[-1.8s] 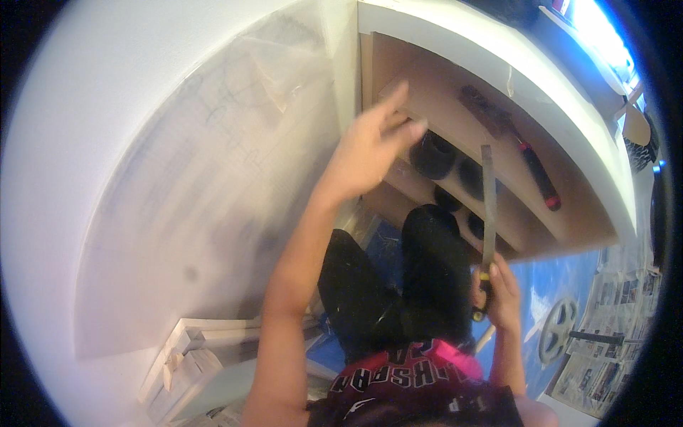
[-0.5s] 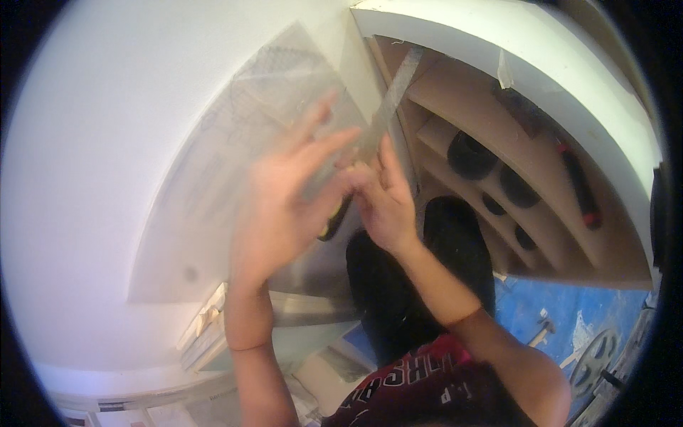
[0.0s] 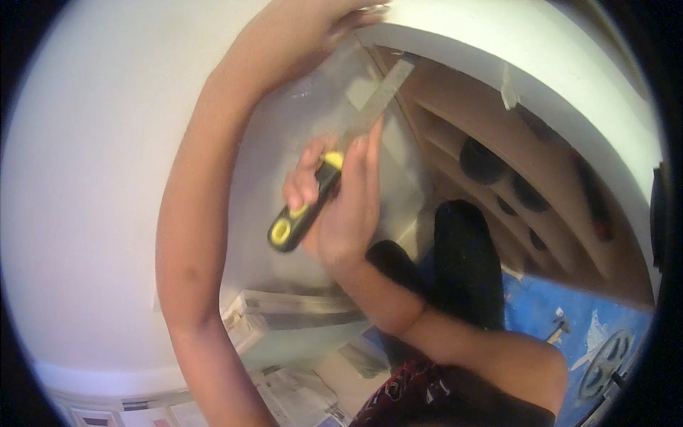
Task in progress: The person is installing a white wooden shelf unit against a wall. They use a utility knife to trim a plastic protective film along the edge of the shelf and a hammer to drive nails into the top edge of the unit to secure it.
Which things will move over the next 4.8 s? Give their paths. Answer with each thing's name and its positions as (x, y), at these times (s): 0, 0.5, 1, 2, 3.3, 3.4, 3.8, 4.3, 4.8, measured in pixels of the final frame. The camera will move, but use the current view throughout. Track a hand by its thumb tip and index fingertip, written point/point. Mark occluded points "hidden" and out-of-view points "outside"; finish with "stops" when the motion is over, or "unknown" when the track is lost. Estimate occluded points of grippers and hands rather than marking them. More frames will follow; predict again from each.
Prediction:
metal file with black and yellow handle: (348, 141) (343, 144) (319, 126) (301, 112) (284, 102) (300, 82) (315, 90) (286, 102) (328, 77)
left hand: (380, 10)/(377, 4) outside (465, 19)/(474, 6) (473, 16)/outside (470, 24)/(479, 1) stops
right hand: (368, 139)/(372, 106) (365, 142)/(355, 124) (337, 136)/(342, 116) (300, 115)/(334, 101) (300, 94)/(329, 91) (315, 72)/(341, 77) (319, 87)/(344, 83) (286, 104)/(316, 98) (349, 70)/(365, 75)

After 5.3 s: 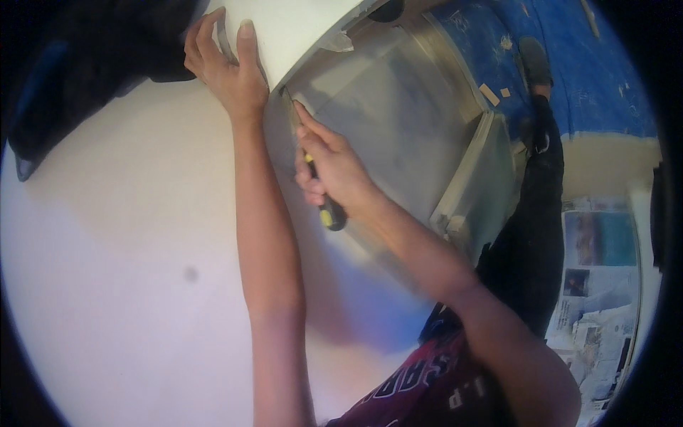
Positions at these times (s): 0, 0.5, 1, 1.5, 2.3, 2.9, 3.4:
metal file with black and yellow handle: (304, 143) (319, 163) (305, 164) (443, 156) hidden (308, 39) (303, 73)
left hand: (251, 26)/(224, 12) (252, 27)/(224, 13) (248, 22)/(220, 10) (258, 17)/(226, 6) (289, 87)/(266, 70) (292, 89)/(260, 67) (265, 42)/(253, 39)
right hand: (301, 134)/(299, 112) (315, 153)/(312, 128) (302, 159)/(301, 134) (447, 174)/(439, 148) unknown

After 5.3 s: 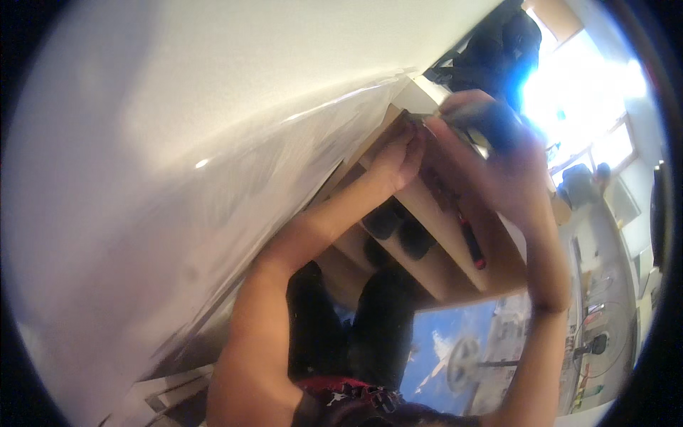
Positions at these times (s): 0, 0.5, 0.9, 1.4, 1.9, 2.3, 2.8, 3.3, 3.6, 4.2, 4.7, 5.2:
metal file with black and yellow handle: (443, 121) (436, 115) (432, 102) (438, 94) (433, 88) (431, 96) (435, 115) (442, 128) (446, 122) (433, 121) (436, 128) (531, 319)
left hand: (413, 130)/(414, 120) (416, 122)/(416, 113) (411, 118)/(409, 108) (414, 113)/(411, 102) (415, 114)/(413, 104) (417, 120)/(411, 110) (432, 138)/(434, 127) (434, 134)/(432, 112) (423, 125)/(430, 114) (414, 111)/(418, 99) (429, 113)/(436, 101) (420, 114)/(422, 107)
right hand: (441, 129)/(446, 116) (442, 112)/(451, 95) (425, 91)/(447, 84) (425, 69)/(448, 65) (415, 80)/(438, 73) (428, 88)/(447, 76) (433, 111)/(450, 98) (442, 126)/(448, 109) (445, 123)/(452, 107) (427, 119)/(445, 106) (420, 132)/(432, 119) (569, 336)/(578, 312)

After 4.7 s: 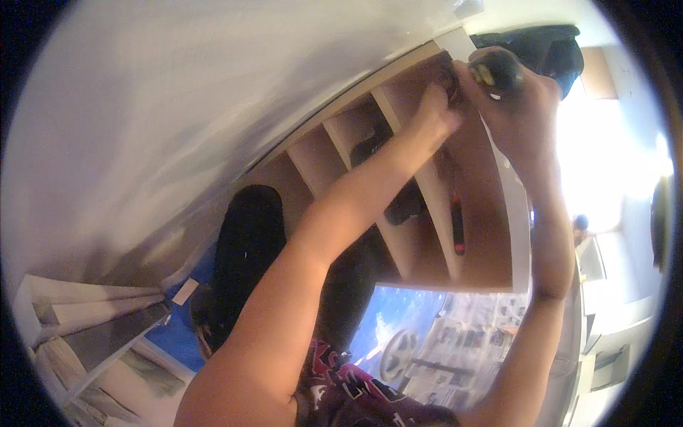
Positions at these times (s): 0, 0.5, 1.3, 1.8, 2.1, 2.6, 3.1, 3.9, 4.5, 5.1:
metal file with black and yellow handle: (476, 73) (516, 310) (569, 286) (552, 220) (531, 200) stops
red and black utility knife: (457, 221) (457, 221) (457, 221) (457, 221) (457, 221) (457, 221) (453, 208) (467, 187) (451, 109) (402, 182)
left hand: (454, 78)/(463, 72) (455, 65)/(455, 63) (439, 48)/(439, 43) (428, 36)/(435, 36) (428, 36)/(424, 38) (438, 55)/(431, 51) (448, 58)/(440, 51) (434, 44)/(442, 47) (470, 103)/(447, 87) (434, 85)/(411, 74)
right hand: (460, 68)/(474, 64) (552, 339)/(559, 319) (565, 324)/(568, 313) (543, 241)/(556, 235) (526, 222)/(531, 211) (517, 251)/(524, 239) (444, 222)/(452, 205) (467, 195)/(469, 173) (447, 123)/(456, 101) (385, 183)/(402, 157)

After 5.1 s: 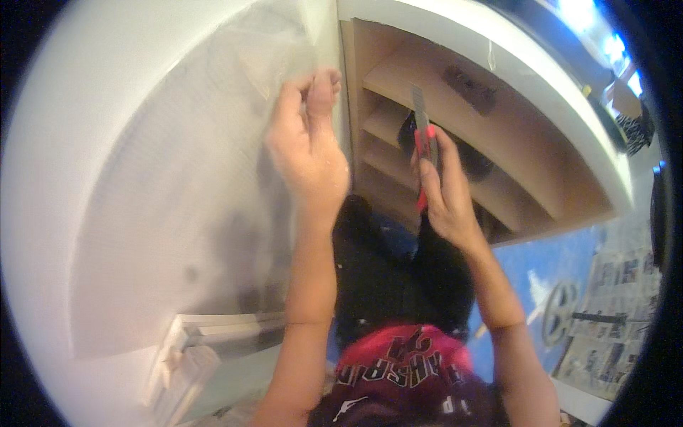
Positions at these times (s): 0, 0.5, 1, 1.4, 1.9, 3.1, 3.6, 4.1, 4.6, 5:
red and black utility knife: (425, 152) (341, 75) (340, 65) (302, 60) (349, 69) (324, 64) (400, 126) (506, 244) (517, 249) (524, 252)
left hand: (343, 76)/(337, 75) outside outside outside outside outside outside (359, 21)/(368, 18) (338, 28)/(367, 5) (323, 29)/(368, 6)
right hand: (418, 158)/(425, 123) (368, 49)/(385, 43) (364, 35)/(376, 26) (331, 25)/(345, 10) (373, 38)/(371, 28) (352, 30)/(349, 22) (410, 100)/(414, 85) (508, 239)/(513, 212) (519, 244)/(525, 220) (528, 246)/(535, 221)

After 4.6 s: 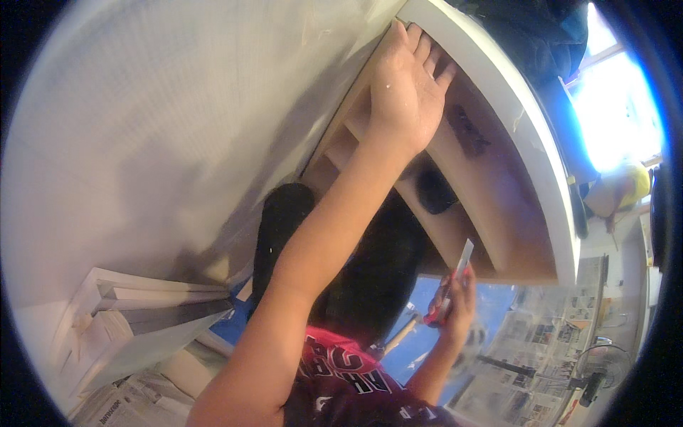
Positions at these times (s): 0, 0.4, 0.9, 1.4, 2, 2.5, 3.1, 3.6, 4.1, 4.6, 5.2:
red and black utility knife: (451, 286) (458, 291) (471, 294) (469, 304) (461, 303) (475, 305) (492, 292) (506, 242) (475, 227) (428, 209) (433, 217)
left hand: (401, 24)/(427, 20) (390, 16)/(429, 21) (437, 48)/(466, 63) (487, 114)/(499, 137) (476, 124)/(486, 126) (522, 146)/(511, 141) (503, 129)/(493, 123) (420, 67)/(417, 44) (424, 94)/(407, 60) (408, 56)/(402, 17) (416, 56)/(399, 17)
right hand: (455, 282)/(465, 262) (464, 286)/(474, 266) (475, 293)/(484, 274) (469, 307)/(477, 288) (462, 308)/(472, 291) (475, 307)/(481, 291) (495, 294)/(507, 278) (494, 257)/(511, 239) (461, 246)/(474, 224) (423, 233)/(430, 205) (427, 240)/(439, 215)

